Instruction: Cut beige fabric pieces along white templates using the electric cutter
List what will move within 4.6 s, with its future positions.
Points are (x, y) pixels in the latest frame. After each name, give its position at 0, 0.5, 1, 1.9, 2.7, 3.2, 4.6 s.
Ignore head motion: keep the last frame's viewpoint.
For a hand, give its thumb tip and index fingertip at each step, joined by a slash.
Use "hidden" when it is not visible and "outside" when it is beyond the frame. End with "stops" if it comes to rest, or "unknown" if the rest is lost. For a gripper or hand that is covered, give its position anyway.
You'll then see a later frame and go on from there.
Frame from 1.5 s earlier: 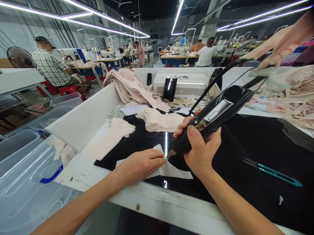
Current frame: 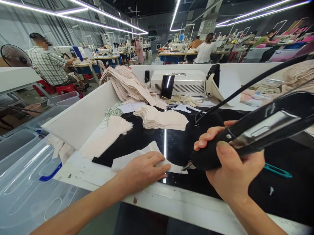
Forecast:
black electric cutter: (258, 131) (263, 130) (256, 129) (236, 120) (299, 124) outside outside
beige fabric piece: (149, 160) (158, 165) (159, 165) (158, 164) (165, 167) (165, 167) (169, 118)
left hand: (166, 173)/(167, 168) (177, 180)/(177, 173) (178, 181)/(180, 171) (177, 180)/(181, 170) (165, 157)/(172, 157) (167, 157)/(169, 157) (154, 112)/(155, 106)
right hand: (211, 138)/(227, 125) (210, 134)/(223, 124) (209, 134)/(222, 125) (198, 126)/(209, 119) (231, 130)/(248, 125) (301, 151)/(311, 127) unknown

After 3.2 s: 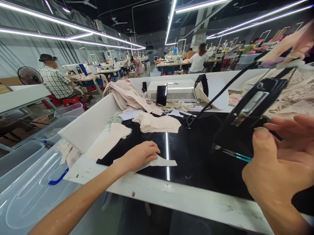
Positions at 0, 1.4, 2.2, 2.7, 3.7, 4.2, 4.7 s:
beige fabric piece: (150, 160) (156, 121) (157, 124) stops
beige fabric piece: (110, 139) (110, 139) (110, 139) (110, 139) (110, 141) (125, 164) (133, 189)
left hand: (157, 156)/(160, 155) (147, 117)/(148, 112) (116, 130)/(112, 133) (115, 133)/(113, 137) (120, 129)/(118, 130) (140, 144)/(137, 145) (149, 149)/(152, 160)

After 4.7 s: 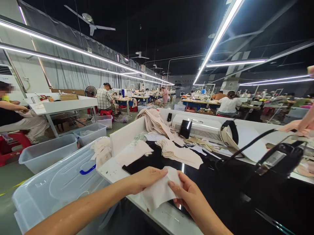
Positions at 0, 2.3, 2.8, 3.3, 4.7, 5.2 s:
beige fabric piece: (161, 189) (175, 216) (171, 200) (170, 198) (165, 183) (167, 183)
left hand: (172, 169)/(169, 185) (190, 202)/(167, 206) (181, 203)/(163, 202) (151, 191)/(146, 191) (185, 226)/(184, 200) (192, 232)/(191, 200)

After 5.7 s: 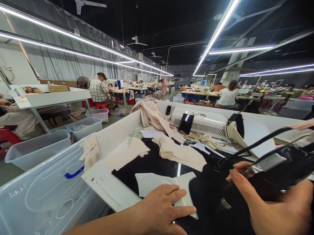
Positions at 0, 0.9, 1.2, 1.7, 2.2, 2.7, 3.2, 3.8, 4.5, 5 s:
black electric cutter: (267, 175) (269, 183) (271, 183) (287, 189) (283, 188) (274, 189) (271, 190) (274, 185) (277, 187) (276, 189)
left hand: outside/(194, 210) outside/(193, 207) (180, 208)/(185, 197) (179, 205)/(178, 209) (191, 218)/(187, 220) (192, 213)/(189, 217) (185, 209)/(183, 218) (189, 219)/(191, 216) (186, 207)/(185, 217) (189, 213)/(189, 217)
right hand: (226, 166)/(260, 165) (227, 171)/(248, 176) (226, 176)/(252, 181) (237, 180)/(259, 171) (235, 183)/(253, 182) (232, 184)/(246, 181) (231, 187)/(244, 181) (231, 181)/(246, 177) (231, 183)/(249, 180) (228, 183)/(249, 178)

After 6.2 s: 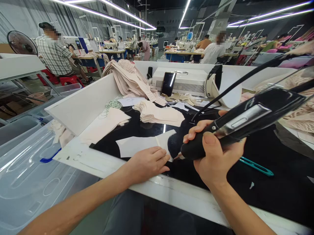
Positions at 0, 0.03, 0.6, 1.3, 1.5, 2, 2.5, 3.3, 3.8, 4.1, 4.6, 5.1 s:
black electric cutter: (238, 125) (238, 125) (238, 123) (234, 121) (234, 120) (233, 120) (230, 120) (256, 110) (239, 112) (240, 112) (245, 111) (248, 114)
beige fabric piece: (146, 145) (146, 145) (146, 145) (146, 145) (146, 145) (146, 145) (146, 145) (145, 156) (141, 156) stops
left hand: (171, 170)/(168, 157) (171, 169)/(168, 157) (170, 169)/(169, 158) (170, 169)/(169, 158) (169, 168)/(169, 158) (170, 168)/(169, 159) (171, 168)/(168, 159) (170, 166)/(170, 164) (179, 161)/(179, 154) (176, 161)/(176, 153) stops
right hand: (199, 130)/(218, 119) (199, 130)/(218, 119) (199, 129)/(215, 121) (198, 126)/(214, 120) (197, 127)/(214, 119) (195, 128)/(212, 120) (195, 127)/(210, 122) (219, 112)/(235, 111) (207, 115)/(220, 116) (206, 116)/(220, 117) (212, 115)/(223, 116) (215, 117)/(225, 117)

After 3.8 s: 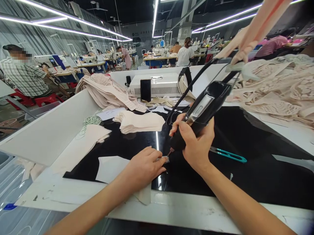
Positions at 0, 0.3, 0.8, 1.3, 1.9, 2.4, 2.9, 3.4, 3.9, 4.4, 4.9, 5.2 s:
black electric cutter: (200, 114) (201, 113) (204, 112) (206, 115) (208, 120) (212, 119) (195, 117) (203, 116) (203, 122) (209, 121) (215, 126) (217, 134)
beige fabric piece: (128, 172) (127, 172) (127, 171) (128, 171) (131, 171) (134, 171) (135, 171) (134, 171) (134, 171) (133, 171) (136, 168) (139, 166)
left hand: (167, 168)/(166, 160) (164, 168)/(163, 159) (165, 168)/(164, 159) (165, 169)/(165, 159) (157, 168)/(158, 168) (155, 169)/(157, 171) (157, 169)/(158, 169) (156, 168)/(157, 170) (156, 169)/(157, 169) (156, 169)/(157, 169) (136, 175)/(151, 171) (139, 171)/(148, 172)
right hand: (175, 121)/(188, 119) (175, 122)/(188, 120) (178, 120)/(190, 118) (180, 123)/(192, 119) (180, 128)/(192, 122) (181, 127)/(197, 117) (169, 125)/(184, 117) (175, 123)/(191, 116) (173, 131)/(187, 123) (181, 129)/(194, 122) (177, 135)/(197, 122) (178, 141)/(201, 127)

